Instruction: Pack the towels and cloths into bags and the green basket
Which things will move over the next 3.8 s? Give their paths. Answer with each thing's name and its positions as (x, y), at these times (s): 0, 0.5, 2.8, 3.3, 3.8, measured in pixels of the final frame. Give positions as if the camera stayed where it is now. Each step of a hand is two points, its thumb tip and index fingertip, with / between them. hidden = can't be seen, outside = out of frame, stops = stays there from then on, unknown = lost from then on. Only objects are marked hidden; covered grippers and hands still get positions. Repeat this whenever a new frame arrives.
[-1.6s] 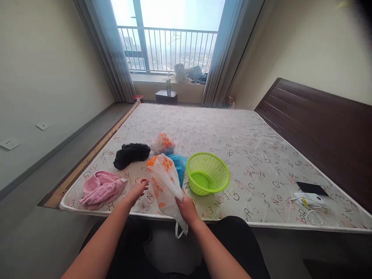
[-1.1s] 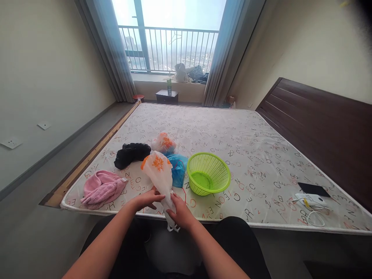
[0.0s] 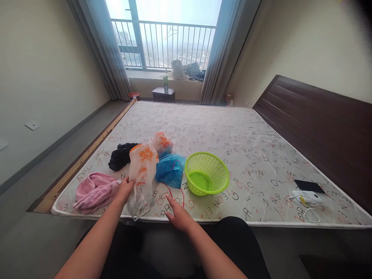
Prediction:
blue drawstring plastic bag: (170, 170) (170, 170) (180, 184) (173, 199) (172, 200)
left hand: (135, 181)/(135, 176) (135, 185)/(132, 174) (166, 188)/(166, 194) (168, 199)/(164, 187) (152, 189)/(154, 185)
right hand: (166, 215)/(166, 195) (166, 218)/(166, 198) (183, 191)/(179, 193) (175, 198)/(175, 191) (189, 187)/(184, 186)

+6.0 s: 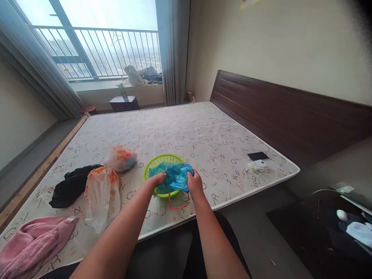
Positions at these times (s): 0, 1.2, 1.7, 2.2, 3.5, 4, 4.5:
blue drawstring plastic bag: (173, 177) (162, 185) (160, 189) (151, 196) (148, 215) (149, 222) (151, 213)
green plastic basket: (166, 174) (166, 174) (166, 174) (166, 174) (147, 214) (148, 223) (150, 212)
left hand: (168, 174)/(168, 177) (137, 181)/(137, 183) (138, 201)/(134, 195) (130, 193)/(125, 184) (125, 192)/(126, 192) unknown
right hand: (189, 172)/(186, 172) (187, 172)/(186, 173) (183, 174)/(185, 173) (173, 183)/(174, 178) (168, 179)/(168, 177) (163, 185)/(163, 183) unknown

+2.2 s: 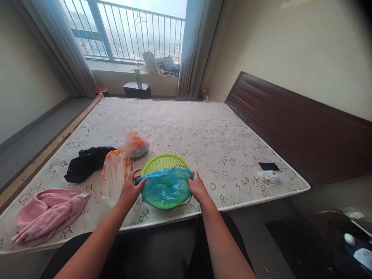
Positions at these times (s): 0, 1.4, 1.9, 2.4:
blue drawstring plastic bag: (166, 187) (163, 204) (163, 211) (165, 203)
green plastic basket: (166, 181) (163, 203) (163, 212) (165, 202)
left hand: (147, 180)/(142, 171) (144, 178)/(142, 178) unknown
right hand: (189, 178)/(189, 173) (184, 173)/(183, 171) (179, 178)/(178, 176) unknown

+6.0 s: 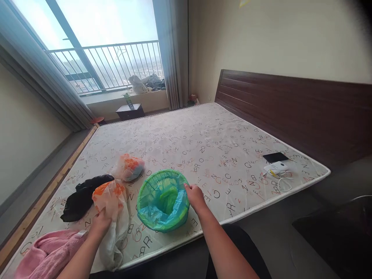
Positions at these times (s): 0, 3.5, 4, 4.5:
loose white plastic bag with orange print: (113, 215) (102, 213) stops
blue drawstring plastic bag: (164, 203) (162, 212) (153, 229) (150, 219)
green plastic basket: (164, 201) (162, 204) (153, 221) (150, 215)
left hand: (109, 213)/(106, 205) (147, 200)/(152, 196) (131, 235)/(131, 226) (125, 230)/(129, 229)
right hand: (185, 183)/(188, 193) (181, 183)/(183, 193) (173, 196)/(175, 205) (175, 215)/(177, 211)

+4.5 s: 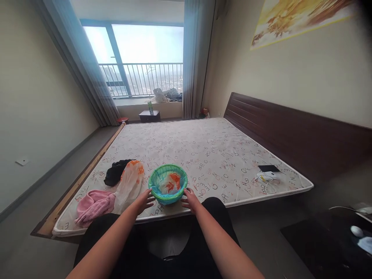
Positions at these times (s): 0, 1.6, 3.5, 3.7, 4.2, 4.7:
blue drawstring plastic bag: (168, 187) (161, 188) (167, 179) (167, 177) (164, 177) (164, 181)
green plastic basket: (168, 184) (161, 185) (167, 178) (167, 177) (165, 178) (164, 181)
filled, tied white and orange plastic bag: (170, 183) (162, 187) (167, 181) (167, 180) (165, 179) (164, 183)
left hand: (153, 188)/(154, 190) (140, 176)/(140, 176) (151, 177)/(150, 182) (153, 177)/(151, 182) (148, 177)/(144, 174) (148, 177)/(145, 177)
right hand: (184, 187)/(185, 188) (174, 178)/(176, 174) (184, 176)/(184, 169) (185, 173)/(185, 169) (185, 171)/(185, 170) (180, 171)/(181, 172)

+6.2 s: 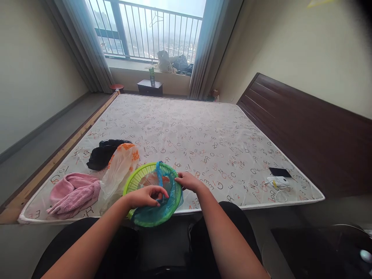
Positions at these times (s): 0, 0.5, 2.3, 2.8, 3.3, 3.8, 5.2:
blue drawstring plastic bag: (159, 200) (160, 183) (162, 172) (164, 172) (169, 172) (170, 172) (168, 176)
green plastic basket: (153, 193) (162, 181) (167, 171) (166, 171) (170, 171) stops
filled, tied white and orange plastic bag: (157, 185) (163, 184) (167, 173) (167, 172) (170, 172) stops
left hand: (160, 207)/(168, 199) (139, 182)/(143, 169) (137, 172)/(134, 160) (141, 173)/(140, 165) (147, 174)/(146, 169) (149, 173)/(147, 169) (153, 176)/(155, 171)
right hand: (175, 181)/(176, 183) (183, 172)/(183, 174) (182, 185)/(181, 183) (186, 175)/(186, 172) (196, 165)/(195, 164) (199, 163)/(199, 161) (174, 169)/(170, 173)

